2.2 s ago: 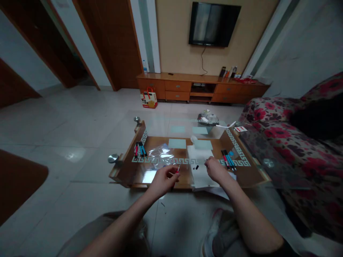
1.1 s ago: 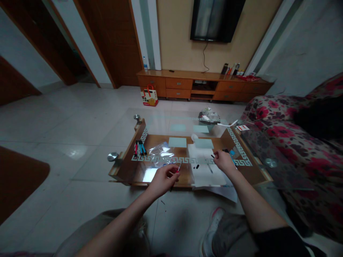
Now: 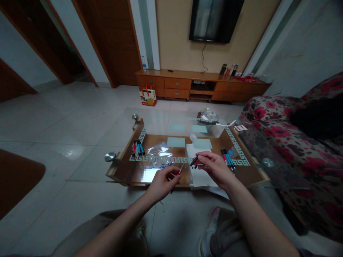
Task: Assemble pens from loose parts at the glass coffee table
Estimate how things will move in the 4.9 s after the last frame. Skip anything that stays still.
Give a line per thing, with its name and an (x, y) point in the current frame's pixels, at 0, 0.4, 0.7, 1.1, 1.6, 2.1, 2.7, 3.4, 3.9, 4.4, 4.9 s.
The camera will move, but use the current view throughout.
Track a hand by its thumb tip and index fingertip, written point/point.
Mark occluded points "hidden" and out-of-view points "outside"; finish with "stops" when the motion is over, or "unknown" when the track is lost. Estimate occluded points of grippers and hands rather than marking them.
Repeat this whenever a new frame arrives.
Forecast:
black pen barrel section: (193, 161) (191, 160) (190, 162) (189, 163) (184, 170) (184, 172) stops
right hand: (199, 157)/(197, 155) (197, 157)/(197, 155) (195, 160)/(194, 157) (194, 161)/(193, 159) (189, 169)/(188, 167) (189, 167)/(190, 174) (188, 172)/(188, 171) (187, 172)/(189, 175) (187, 175)/(188, 174) (187, 174)/(188, 177) (187, 172)/(188, 174)

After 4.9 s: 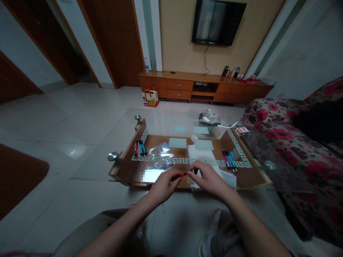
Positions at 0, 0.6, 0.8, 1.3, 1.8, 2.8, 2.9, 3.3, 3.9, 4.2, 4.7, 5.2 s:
black pen barrel section: (186, 173) (186, 169) (186, 169) (186, 169) (183, 166) (185, 166) (185, 166) (185, 167) (185, 169) (185, 171) hidden hidden
short black pen grip sleeve: (197, 167) (197, 167) (197, 167) (196, 165) (195, 162) (191, 162) (191, 162) (190, 163) (189, 167) (186, 170) (183, 174) (182, 174)
right hand: (188, 173)/(189, 174) (202, 166)/(200, 164) (201, 169)/(197, 168) (200, 172)/(194, 169) (198, 161)/(196, 160) (196, 162)/(194, 158) (196, 162)/(194, 158) (195, 163)/(193, 159) (191, 169)/(188, 162) (190, 171)/(186, 166) (186, 176)/(182, 167) (191, 169)/(188, 160)

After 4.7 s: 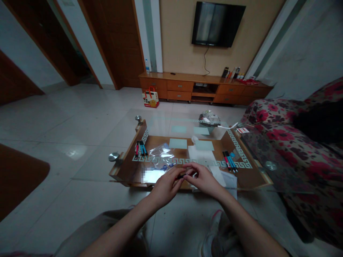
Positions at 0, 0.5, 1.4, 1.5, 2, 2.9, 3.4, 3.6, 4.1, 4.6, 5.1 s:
left hand: (183, 180)/(189, 172) (181, 177)/(184, 174) (180, 177)/(184, 175) (180, 177)/(185, 176) (181, 177)/(183, 177) (183, 178)/(184, 178) (182, 178)/(184, 179) (182, 178)/(184, 177) (180, 175)/(184, 172) stops
right hand: (187, 177)/(183, 167) (192, 170)/(189, 160) (200, 176)/(194, 168) (200, 177)/(193, 169) (198, 180)/(191, 168) (197, 183)/(191, 169) (197, 183)/(191, 168) (198, 182)/(192, 170) (191, 167)/(190, 164) (188, 170)/(185, 167) (187, 172)/(184, 170)

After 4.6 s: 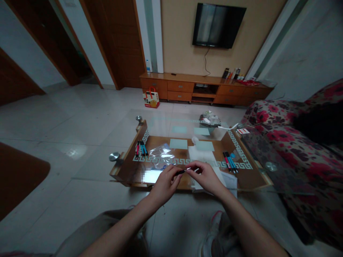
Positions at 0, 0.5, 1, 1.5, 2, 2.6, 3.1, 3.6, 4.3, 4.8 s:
red pen body: (177, 174) hidden hidden hidden hidden (181, 174) (182, 174) (188, 171) (189, 176) (192, 178)
left hand: (181, 175)/(184, 172) (182, 176)/(187, 173) (182, 176)/(186, 174) (182, 177)/(186, 175) (182, 178)/(186, 177) (182, 176)/(182, 178) (181, 177)/(181, 179) (189, 189)/(188, 175) (191, 201)/(187, 186) (194, 202)/(192, 182)
right hand: (188, 170)/(186, 167) (187, 172)/(184, 170) (186, 173)/(183, 172) (188, 170)/(187, 173) (187, 173)/(187, 174) (193, 165)/(194, 173) (193, 164)/(194, 174) (193, 161)/(194, 168) (191, 164)/(191, 170) (190, 174)/(189, 165)

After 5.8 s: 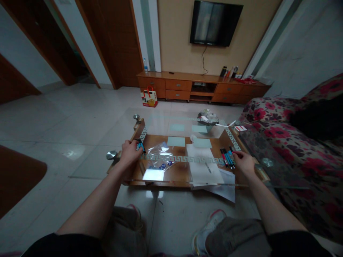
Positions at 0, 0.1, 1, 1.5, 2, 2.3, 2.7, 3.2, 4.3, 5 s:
red pen body: (236, 153) (235, 153) (238, 152) (234, 155) (229, 158) stops
red pen with black grip: hidden hidden (133, 147) (148, 140) (173, 161) (177, 161) stops
short black pen grip sleeve: hidden hidden hidden (151, 135) (179, 160) (184, 162) stops
left hand: (141, 147)/(138, 143) (141, 148)/(138, 144) (133, 154)/(133, 147) (148, 148)/(149, 143) (171, 162)/(172, 162) (176, 163)/(177, 161) (175, 166)/(182, 162) (175, 164)/(180, 162) (173, 165)/(176, 163) (174, 166)/(176, 165)
right hand: (234, 154)/(234, 153) (233, 154)/(233, 153) (236, 153)/(235, 152) (216, 151)/(215, 149) (189, 157)/(186, 161) (189, 157)/(189, 167) (188, 161)/(187, 170) (188, 160)/(186, 167) (186, 164)/(185, 163) (187, 160)/(189, 169)

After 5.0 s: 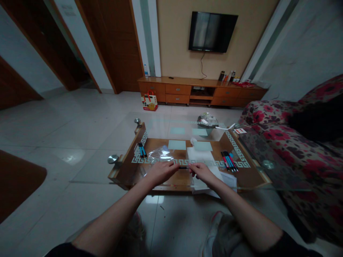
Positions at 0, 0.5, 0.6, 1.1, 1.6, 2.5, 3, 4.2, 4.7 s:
short black pen grip sleeve: (183, 167) (182, 166) (182, 166) (181, 165) (181, 166) (184, 170) (184, 170) (193, 163) (193, 164)
right hand: (188, 164)/(190, 172) (188, 165)/(189, 169) (188, 165)/(188, 168) (198, 166)/(196, 165) (196, 167)/(193, 165) (186, 167)/(185, 177) (184, 171)/(183, 175) (195, 163)/(192, 161) (193, 165)/(190, 162)

